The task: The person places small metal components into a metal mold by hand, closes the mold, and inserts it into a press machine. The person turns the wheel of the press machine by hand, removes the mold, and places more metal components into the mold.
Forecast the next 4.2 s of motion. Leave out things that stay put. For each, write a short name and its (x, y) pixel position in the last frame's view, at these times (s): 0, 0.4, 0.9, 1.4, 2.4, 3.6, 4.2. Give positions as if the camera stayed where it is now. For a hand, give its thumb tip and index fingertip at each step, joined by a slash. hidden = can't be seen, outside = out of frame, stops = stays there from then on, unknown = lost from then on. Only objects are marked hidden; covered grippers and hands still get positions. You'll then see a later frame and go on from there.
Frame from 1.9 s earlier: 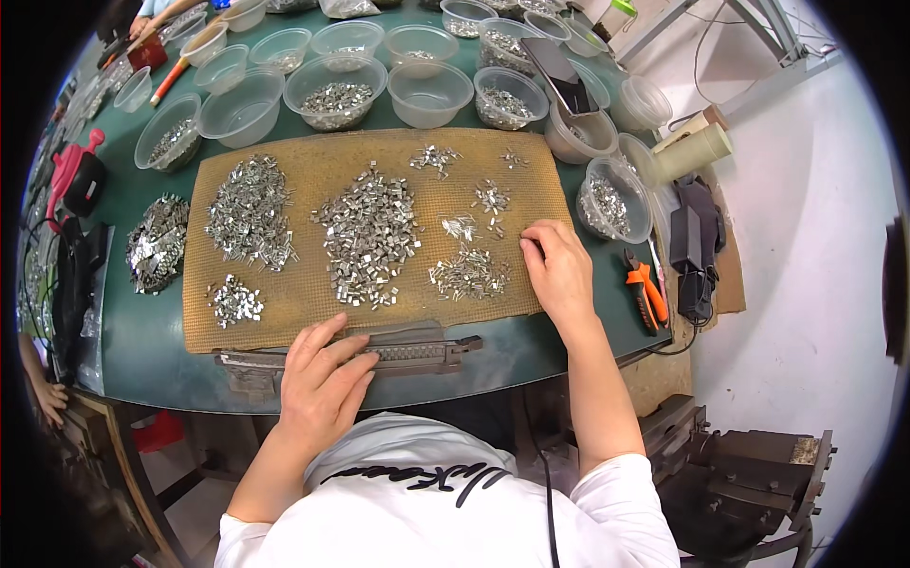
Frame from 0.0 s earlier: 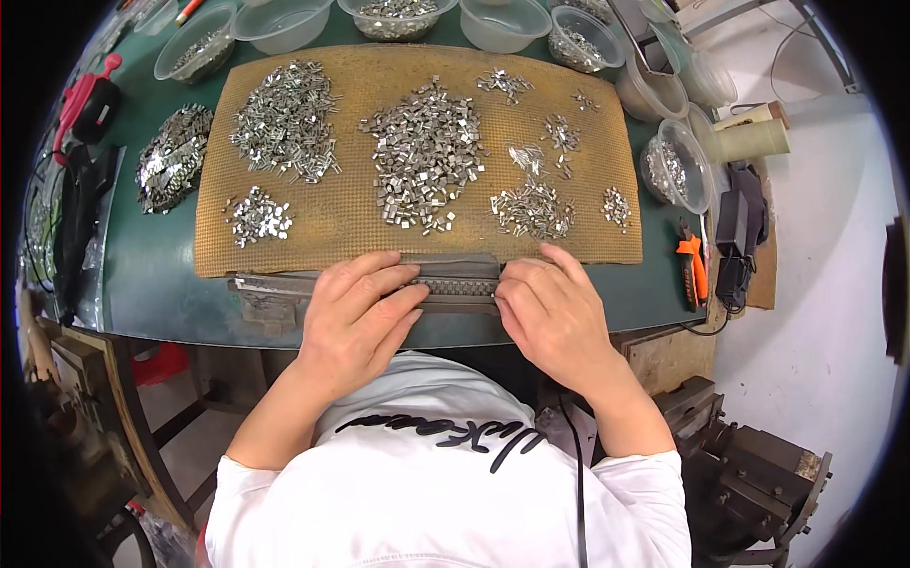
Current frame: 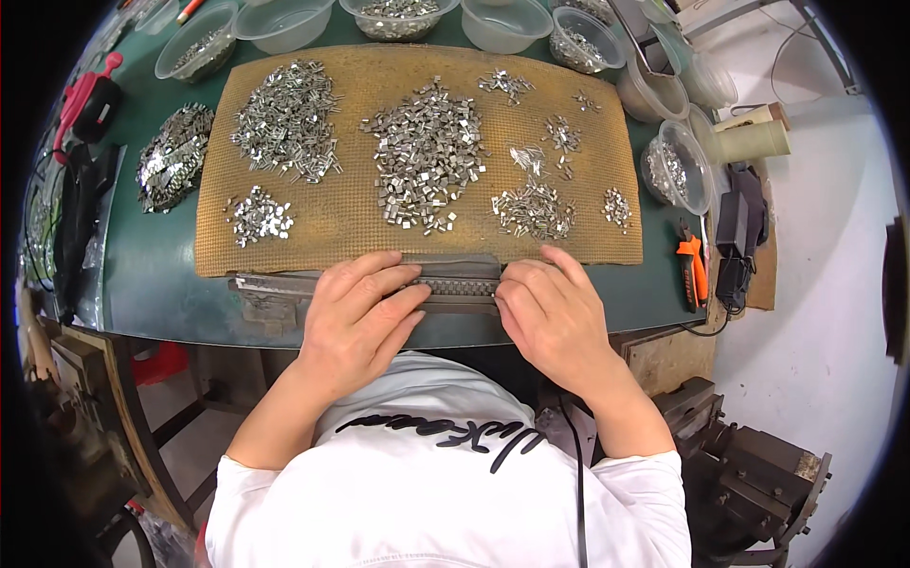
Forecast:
small silver metal link: hidden hidden hidden hidden (659, 221) (500, 284) hidden
left hand: (412, 314)/(421, 288) (415, 315)/(425, 273) (441, 309)/(458, 264) (458, 290)/(480, 246) (627, 211)/(626, 199) (475, 300)/(487, 285) (514, 289)/(518, 262)
right hand: (505, 301)/(506, 292) (500, 296)/(506, 284) (613, 240)/(634, 206) (654, 251)/(659, 242) (661, 223)/(661, 221) (504, 299)/(512, 287) (629, 251)/(631, 238)

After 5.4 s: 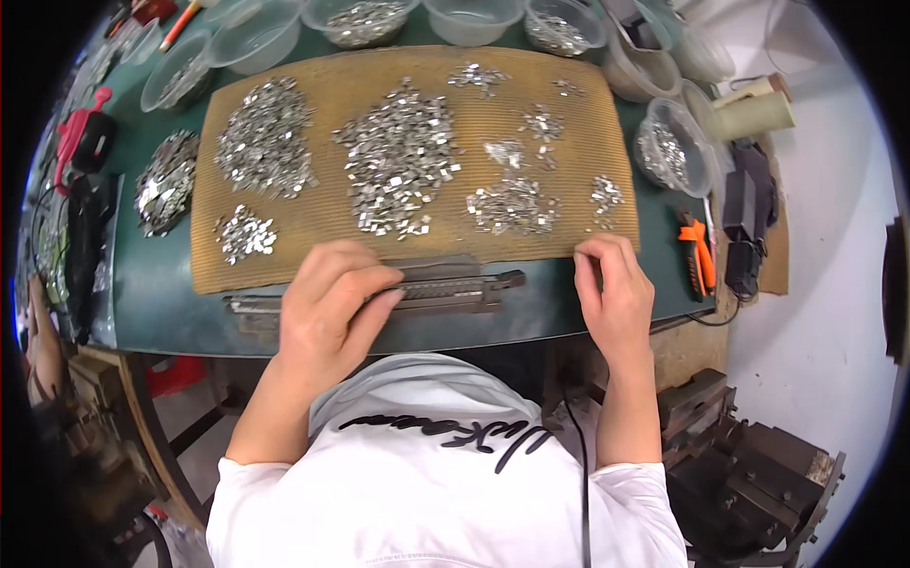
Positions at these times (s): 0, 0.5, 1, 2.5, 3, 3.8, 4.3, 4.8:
small silver metal link: (577, 251) (448, 294) (459, 290) hidden hidden hidden hidden hidden
small silver metal link: hidden hidden hidden hidden (257, 262) (423, 304) (417, 304) hidden
left hand: (389, 290)/(387, 274) (375, 305)/(369, 290) (432, 307)/(430, 279) (225, 300)/(216, 291) (244, 296)/(231, 287) (251, 280)/(245, 272) (247, 279)/(238, 276) (245, 295)/(236, 288)
right hand: (580, 253)/(587, 247) (454, 303)/(454, 296) (474, 297)/(471, 285) (271, 271)/(264, 261) (273, 261)/(265, 256) (434, 311)/(429, 306) (429, 309)/(424, 303) (286, 295)/(276, 284)

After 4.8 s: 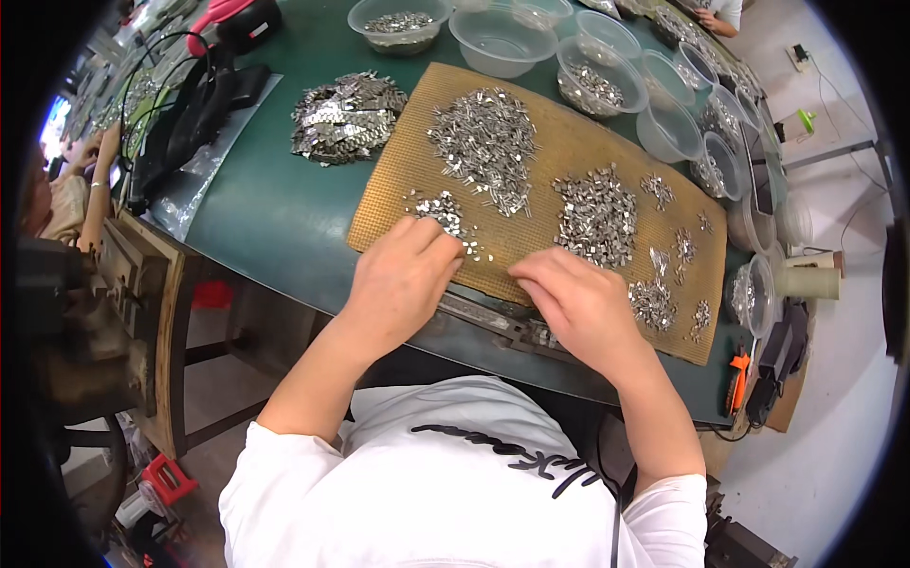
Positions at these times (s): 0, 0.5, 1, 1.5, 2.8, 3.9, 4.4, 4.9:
small silver metal link: hidden hidden (487, 246) (587, 334) hidden hidden hidden hidden
left hand: (453, 263)/(455, 253) (458, 268)/(458, 258) (475, 250)/(476, 242) (572, 337)/(584, 326) (449, 261)/(456, 246) (478, 248)/(478, 239) (474, 264)/(469, 254) (454, 258)/(462, 247)
right hand: (524, 286)/(520, 272) (511, 266)/(515, 261) (602, 340)/(611, 333) (603, 348)/(612, 338) (499, 268)/(500, 258) (589, 341)/(596, 335) (585, 337)/(586, 329) (502, 257)/(497, 245)

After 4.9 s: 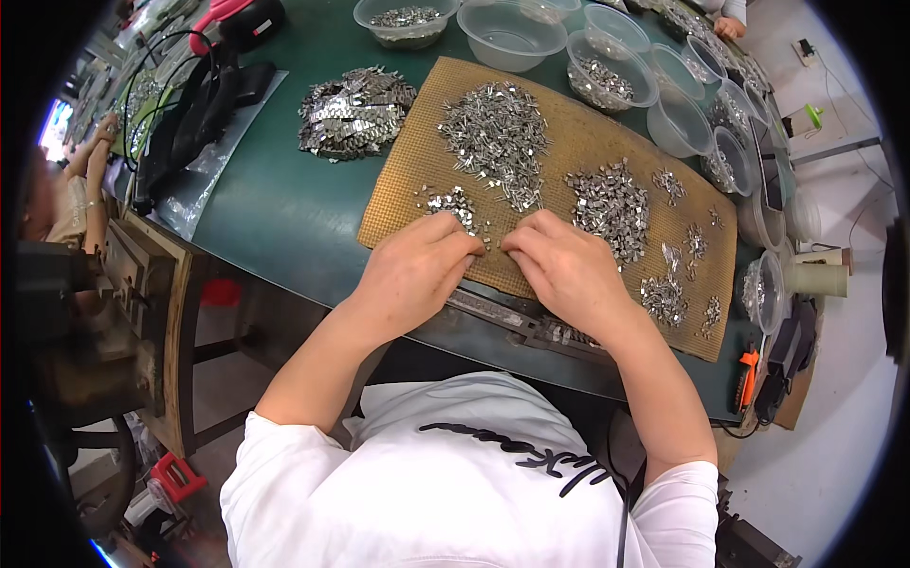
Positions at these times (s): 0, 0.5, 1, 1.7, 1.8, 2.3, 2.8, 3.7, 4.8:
small silver metal link: hidden hidden (483, 242) (590, 325) (599, 332) hidden hidden hidden hidden
small silver metal link: hidden hidden hidden hidden hidden hidden hidden (504, 238) (599, 323)
left hand: (466, 257)/(475, 246) (467, 257)/(473, 246) (473, 247)/(473, 239) (575, 331)/(584, 319) (580, 335)/(590, 324) (534, 294)/(548, 282) (478, 254)/(490, 245) (498, 246)/(499, 239) (586, 325)/(597, 316)
right hand: (514, 256)/(509, 244) (500, 247)/(507, 240) (588, 294)/(594, 287) (603, 340)/(611, 329) (604, 337)/(612, 329) (592, 331)/(604, 322) (592, 348)/(607, 341) (633, 339)/(638, 329) (634, 345)/(646, 334)

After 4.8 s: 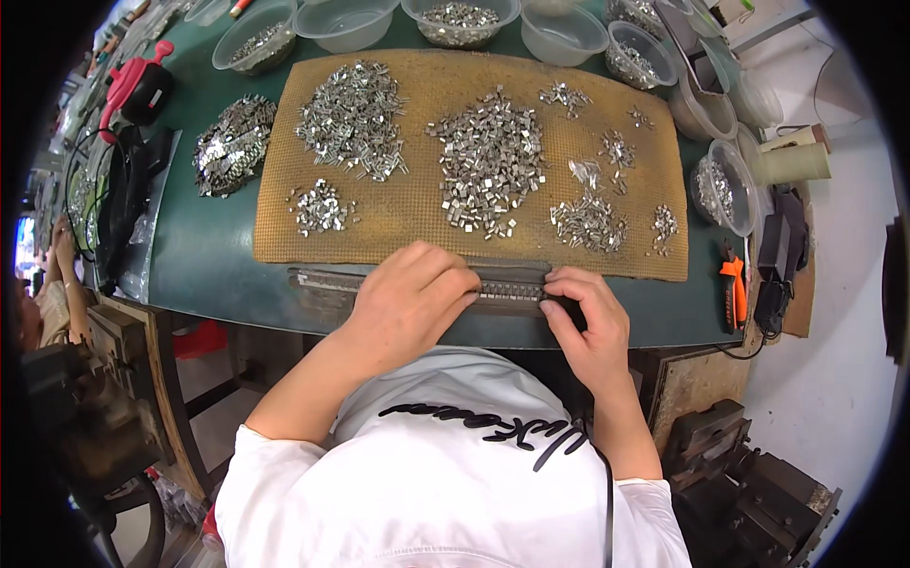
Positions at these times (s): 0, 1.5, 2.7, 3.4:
left hand: (465, 296)/(469, 284) (490, 251)/(499, 233) (447, 241)/(449, 224) (383, 361)/(371, 345)
right hand: (544, 303)/(552, 288) (527, 252)/(531, 243) (558, 285)/(558, 275) (494, 319)/(495, 303)

